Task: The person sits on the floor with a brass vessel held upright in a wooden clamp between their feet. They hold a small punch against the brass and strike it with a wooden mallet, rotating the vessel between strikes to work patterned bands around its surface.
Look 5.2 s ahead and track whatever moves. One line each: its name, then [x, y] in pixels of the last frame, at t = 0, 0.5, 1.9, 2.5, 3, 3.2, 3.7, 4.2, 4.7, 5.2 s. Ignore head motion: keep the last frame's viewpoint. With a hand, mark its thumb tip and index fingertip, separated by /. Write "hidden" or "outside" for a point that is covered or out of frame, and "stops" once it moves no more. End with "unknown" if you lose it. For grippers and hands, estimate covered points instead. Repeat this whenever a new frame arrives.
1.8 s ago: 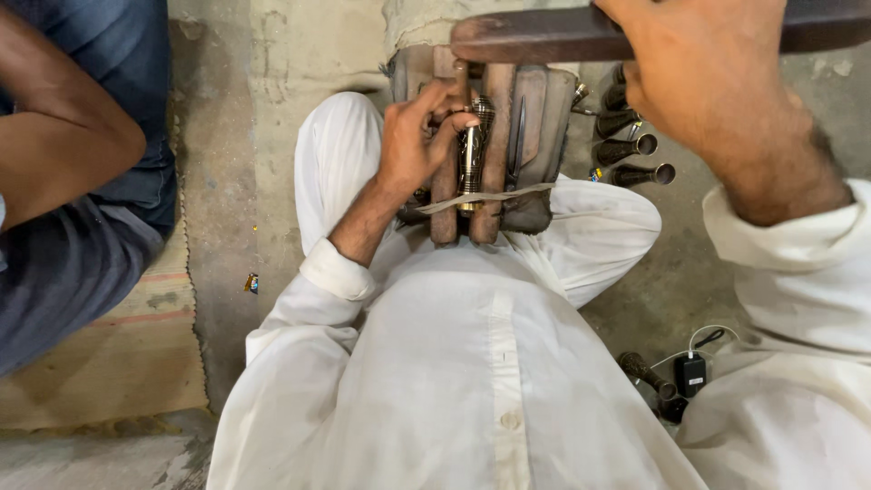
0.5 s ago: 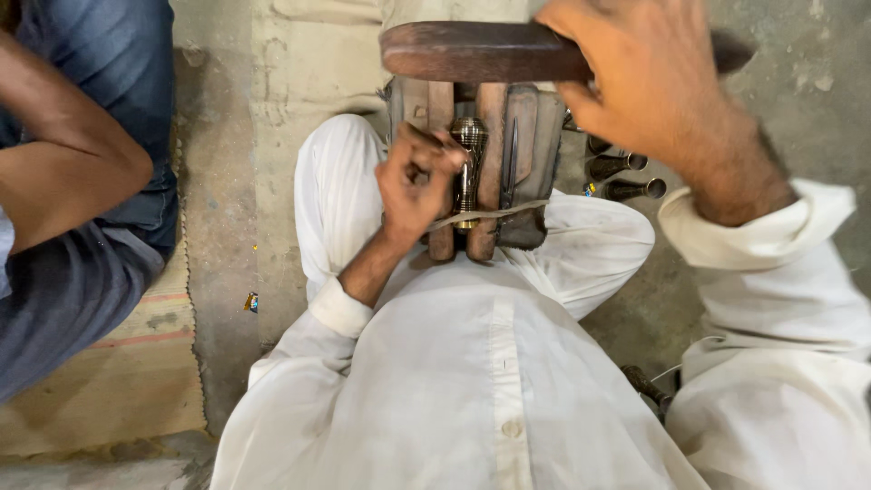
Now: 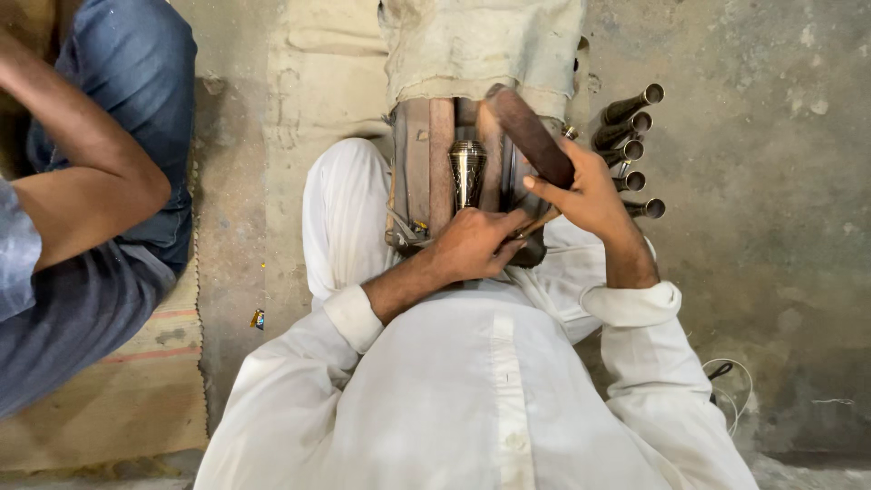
dark wooden mallet bar: [547, 157] [508, 137] [618, 180] [647, 155] [614, 166] [537, 159] [502, 141] [559, 165] [613, 183] [624, 199]
small wooden-handled punch: [531, 229] [409, 160] [491, 156] [492, 156] [438, 133] [392, 145] [402, 167] [433, 141] [492, 160] [509, 166]
left hand: [521, 245]/[522, 221] [430, 181]/[422, 158] [482, 179]/[491, 146] [486, 177]/[484, 151] [456, 156]/[451, 134] [419, 166]/[410, 144] [422, 187]/[414, 163] [453, 171]/[448, 143] [486, 185]/[484, 155] [497, 182]/[506, 155]
right hand: [527, 182]/[536, 153] [481, 163]/[496, 146] [608, 193]/[629, 155] [630, 180]/[635, 139] [585, 181]/[604, 148] [505, 184]/[527, 158] [472, 171]/[474, 147] [541, 182]/[530, 163] [581, 203]/[605, 175] [623, 214]/[631, 173]

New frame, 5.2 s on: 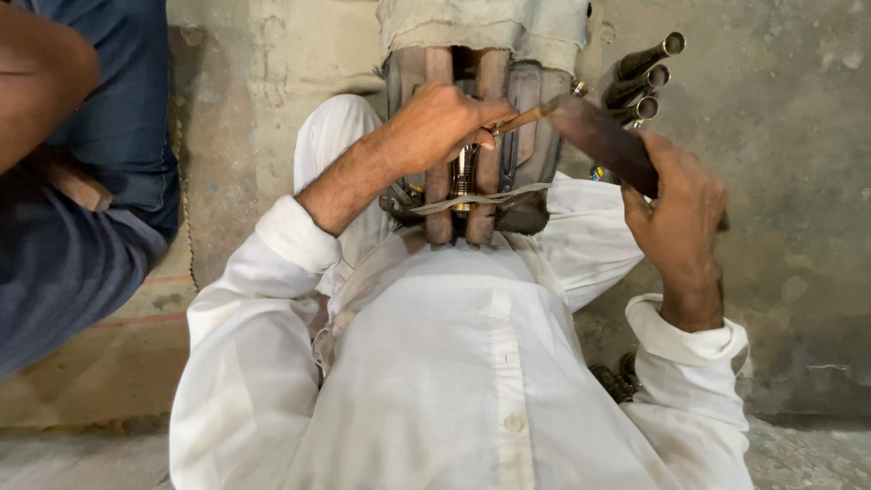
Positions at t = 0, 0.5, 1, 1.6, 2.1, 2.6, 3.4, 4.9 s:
dark wooden mallet bar: [630, 161] [609, 153] [654, 96] [622, 22] [623, 18] [603, 7] [678, 69] hidden
small wooden-handled punch: [512, 124] [495, 91] [501, 90] [462, 85] [435, 101] [453, 90] [502, 96] [438, 99]
left hand: [499, 142]/[509, 112] [491, 119]/[490, 82] [496, 115]/[488, 84] [478, 107]/[455, 93] [460, 108]/[437, 107] [473, 106]/[452, 94] [497, 117]/[500, 85] [465, 105]/[442, 108]
right hand: [629, 176]/[640, 132] [592, 170]/[614, 141] [652, 121]/[657, 74] [633, 61]/[615, 4] [634, 39]/[629, 4] [597, 18]/outside [640, 90]/[664, 57] unknown

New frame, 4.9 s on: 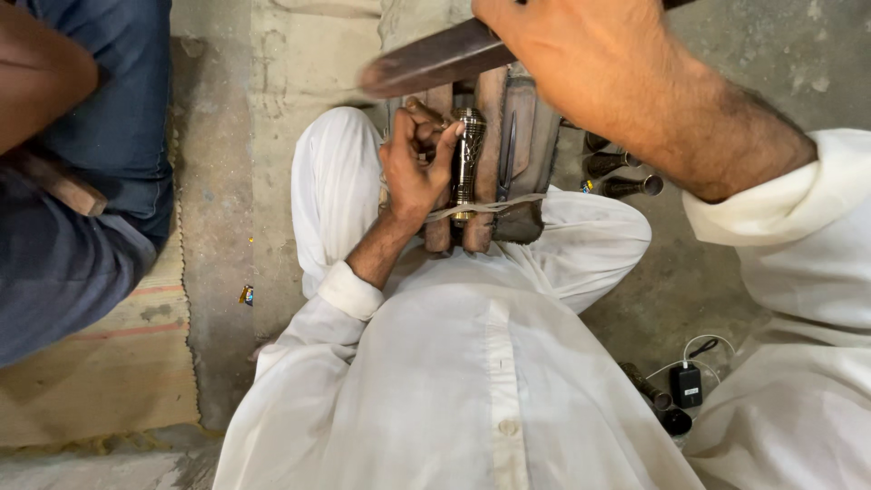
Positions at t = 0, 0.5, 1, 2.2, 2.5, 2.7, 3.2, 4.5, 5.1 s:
dark wooden mallet bar: hidden [536, 27] [599, 60] [628, 112] [629, 90] [608, 58] [621, 48] [633, 166] [649, 169]
small wooden-handled punch: [430, 116] [430, 122] [411, 119] [487, 113] [474, 107] [464, 102] [450, 99] [506, 142] [490, 121]
left hand: [457, 122]/[434, 124] [459, 126]/[433, 134] [440, 125]/[422, 116] [482, 134]/[485, 105] [474, 131]/[477, 95] [470, 128]/[463, 95] [462, 127]/[445, 109] [482, 149]/[498, 135] [478, 146]/[498, 119]

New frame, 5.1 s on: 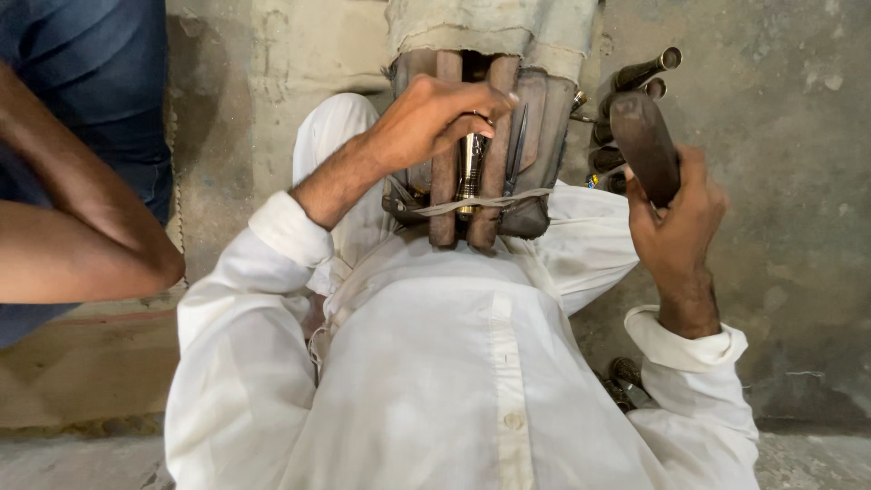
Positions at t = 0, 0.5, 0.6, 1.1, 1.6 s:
dark wooden mallet bar: [655, 163] [651, 98] [644, 81] [641, 21] [652, 18]
small wooden-handled punch: [495, 110] [475, 108] [472, 105] [457, 95] [448, 94]
left hand: [482, 135]/[503, 109] [469, 124]/[481, 102] [472, 123]/[478, 98] [470, 116]/[467, 93] [470, 116]/[456, 98]
right hand: [626, 175]/[654, 148] [637, 110]/[628, 68] [635, 96]/[619, 51] [609, 38]/[590, 2] [602, 32]/outside

